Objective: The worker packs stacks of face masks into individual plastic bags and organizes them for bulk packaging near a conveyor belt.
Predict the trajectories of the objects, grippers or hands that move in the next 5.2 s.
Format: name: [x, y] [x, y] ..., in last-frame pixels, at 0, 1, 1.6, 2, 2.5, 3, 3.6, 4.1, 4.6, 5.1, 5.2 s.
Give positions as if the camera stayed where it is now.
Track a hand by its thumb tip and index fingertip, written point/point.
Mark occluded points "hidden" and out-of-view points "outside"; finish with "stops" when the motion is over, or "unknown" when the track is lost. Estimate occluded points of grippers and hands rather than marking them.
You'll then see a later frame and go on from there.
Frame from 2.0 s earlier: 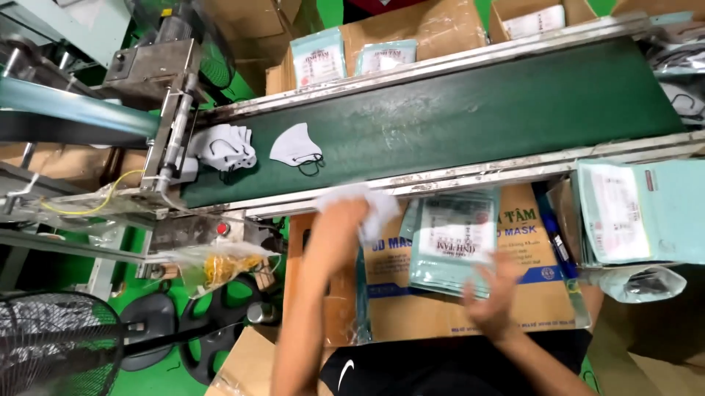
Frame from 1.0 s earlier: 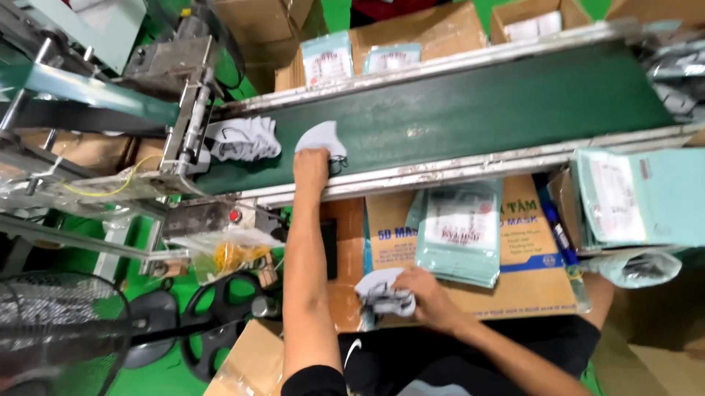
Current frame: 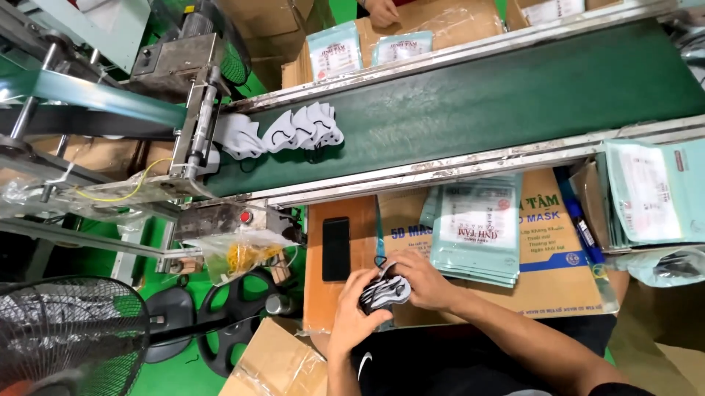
stack of light grey face masks: [384, 291] [379, 281] [450, 250] [412, 257] [449, 282] [468, 289] [457, 271] [454, 238] [461, 310] [445, 314] [445, 319]
teal printed plastic bag: [477, 223] [477, 223] [477, 223] [477, 223] [471, 220] [453, 227] [461, 228] [445, 232] [450, 293] [436, 295] [436, 299]
left hand: [393, 314]/[377, 270] [381, 294]/[366, 271] [432, 259]/[437, 251] [407, 267]/[403, 255] [432, 287]/[430, 269] [451, 287]/[447, 276] [432, 282]/[426, 264] [402, 262]/[422, 246] [435, 299]/[433, 289] [428, 298]/[426, 290] [428, 301]/[427, 294]
right hand: [396, 286]/[385, 268] [385, 299]/[386, 248] [487, 265]/[483, 248] [496, 267]/[483, 251] [487, 263]/[479, 254] [466, 258]/[462, 249] [456, 268]/[455, 247] [442, 280]/[441, 261] [451, 284]/[452, 266] [443, 296]/[443, 290] [443, 298]/[443, 295]

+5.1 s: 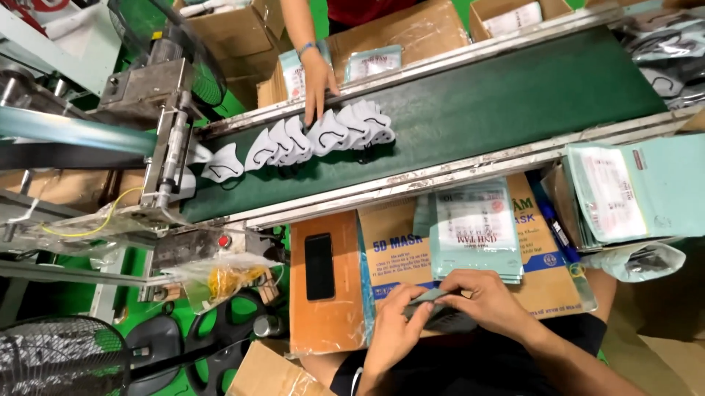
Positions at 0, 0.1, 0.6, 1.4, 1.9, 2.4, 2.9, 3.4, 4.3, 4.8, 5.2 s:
stack of light grey face masks: [446, 318] [446, 323] [447, 321] [446, 322] [446, 319] [445, 318] [438, 321] [439, 315] [495, 139] hidden hidden
teal printed plastic bag: [443, 309] [443, 313] [442, 309] [441, 311] [445, 309] [443, 312] [436, 313] [436, 307] [510, 126] hidden hidden
stack of light grey face masks: [278, 146] [278, 146] [278, 146] [278, 146] [278, 146] [278, 146] [278, 146] [278, 146] [278, 146] [362, 104] [416, 176]
left hand: [428, 304]/[425, 296] [428, 307]/[427, 299] [422, 301]/[421, 297] [429, 305]/[428, 302] [424, 305]/[423, 299] [414, 304]/[412, 294] [415, 308]/[415, 302] [404, 302]/[403, 296] [350, 196]/[328, 181] [365, 126]/[361, 105] [394, 205]/[408, 185]
right hand: [442, 299]/[441, 294] [443, 302]/[442, 298] [444, 297]/[443, 294] [439, 301]/[440, 294] [444, 300]/[440, 294] [445, 295]/[438, 288] [441, 303]/[433, 295] [437, 292]/[435, 287] [535, 159]/[534, 148] [448, 274]/[444, 262] [444, 248]/[470, 212]

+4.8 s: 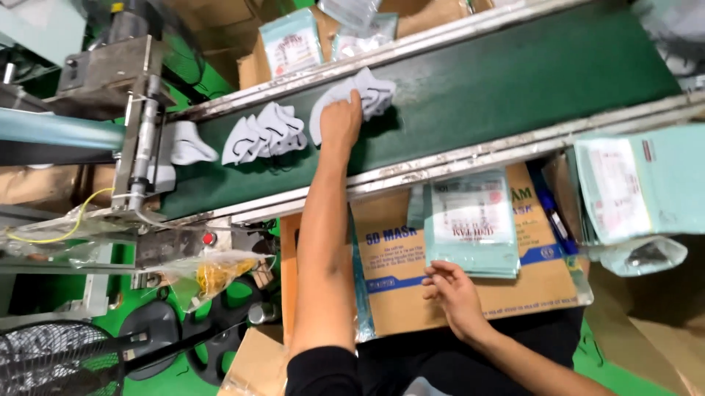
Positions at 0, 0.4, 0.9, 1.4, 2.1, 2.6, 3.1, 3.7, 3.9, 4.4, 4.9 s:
stack of light grey face masks: [355, 101] [419, 202] [387, 303] [381, 299] [382, 319] [477, 321] [473, 323] [483, 347] [488, 352] [582, 391] outside
teal printed plastic bag: [473, 219] [473, 219] [473, 219] [473, 219] [473, 219] [473, 219] [473, 219] [469, 238] [438, 245] [484, 247] [583, 245]
left hand: [356, 116]/[352, 94] [387, 205]/[402, 185] [382, 309]/[352, 263] [379, 292]/[362, 262] [367, 298]/[349, 268] [410, 269]/[410, 238] [425, 282]/[421, 255] [446, 298]/[447, 293] [447, 300]/[439, 293] [474, 312]/[474, 295] [511, 300]/[501, 268]
right hand: [441, 274]/[437, 262] [439, 252]/[467, 216] [405, 291]/[388, 260] [381, 311]/[384, 247] [437, 294]/[438, 259] [493, 274]/[481, 262] [484, 267]/[480, 259] [463, 260]/[466, 254] [459, 287]/[462, 283] [526, 290]/[518, 255] [548, 292]/[551, 261]

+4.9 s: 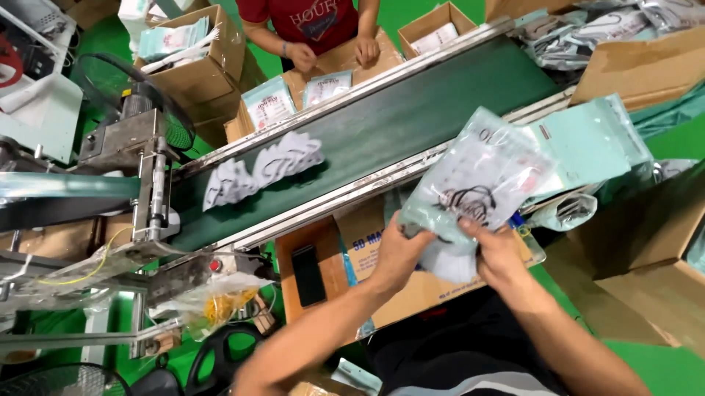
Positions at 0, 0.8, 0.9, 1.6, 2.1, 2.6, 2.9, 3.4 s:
stack of light grey face masks: [458, 229] [403, 251] [397, 266] [421, 310] [416, 310] [416, 303] [422, 312] [415, 299]
teal printed plastic bag: [476, 181] [393, 256] [385, 271] [415, 303] [410, 303] [412, 297] [416, 303] [408, 293]
left hand: [437, 234]/[428, 217] [379, 283]/[385, 270] [372, 292]/[373, 282] [409, 313]/[399, 298] [402, 303]/[399, 300] [398, 303]/[393, 296] [396, 300]/[390, 296] [376, 299]/[373, 294]
right hand: [462, 222]/[463, 202] [417, 315]/[410, 307] [423, 330]/[414, 318] [433, 298]/[427, 292] [421, 294]/[418, 291] [421, 294]/[418, 288] [421, 289]/[419, 285] [421, 285]/[414, 275]

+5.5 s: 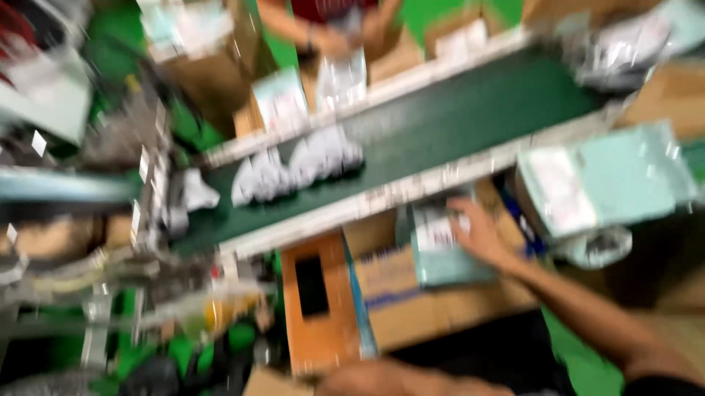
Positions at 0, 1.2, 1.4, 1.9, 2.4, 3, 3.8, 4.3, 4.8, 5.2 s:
stack of light grey face masks: [326, 155] [371, 289] [381, 318] [367, 316] [362, 312] [279, 309] [419, 313] [431, 317] [419, 302] [423, 321]
teal printed plastic bag: [452, 242] [452, 242] [452, 242] [452, 242] [452, 242] [452, 242] [452, 242] [452, 242] [417, 267] [416, 281]
left hand: outside/[465, 381] [381, 311]/[391, 290] [381, 333]/[387, 303] [376, 330]/[346, 301] [366, 320]/[355, 309] [295, 316]/[295, 310] [403, 316]/[393, 292] [418, 320]/[403, 295] [413, 319]/[412, 308] [414, 328]/[406, 314]
right hand: [454, 224]/[452, 205] [435, 326]/[436, 292] [388, 326]/[373, 292] [384, 343]/[367, 287] [385, 327]/[379, 288] [467, 325]/[458, 307] [459, 302]/[453, 294] [453, 293]/[452, 290] [428, 313]/[426, 291] [425, 331]/[419, 322]

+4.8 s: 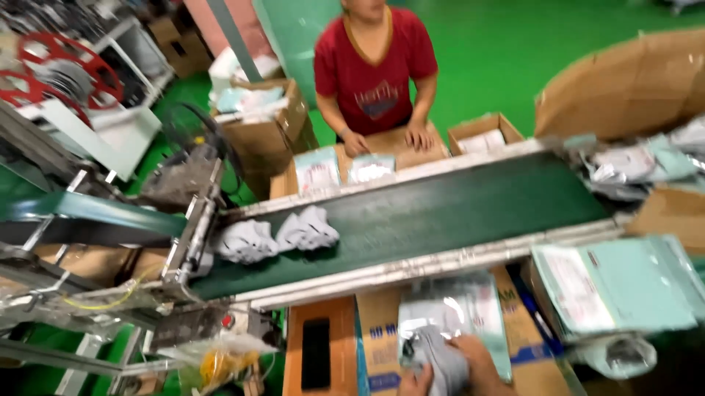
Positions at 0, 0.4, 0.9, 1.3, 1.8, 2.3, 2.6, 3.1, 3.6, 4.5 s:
stack of light grey face masks: [438, 358] [442, 377] [451, 381] [442, 365] [432, 327] [445, 389] [443, 394] outside [442, 394] [498, 186]
teal printed plastic bag: [441, 316] [438, 322] [449, 316] [450, 309] [430, 314] [382, 365] [371, 376] [386, 370] [390, 356] [492, 183]
left hand: [431, 377]/[431, 365] [432, 385]/[424, 369] [437, 386]/[435, 374] [409, 363]/[406, 352] [401, 361]/[421, 349] [423, 390]/[423, 377] [420, 385]/[416, 375] [423, 389]/[422, 380] [419, 388]/[419, 378] [321, 254]/[306, 239]
right hand: [448, 368]/[448, 343] [444, 384]/[440, 373] [464, 325]/[451, 330] [445, 354]/[437, 345] [435, 364]/[436, 348] [439, 375]/[438, 352] [446, 380]/[442, 374] [444, 381]/[444, 379] [449, 378]/[443, 374] [510, 237]/[510, 222]

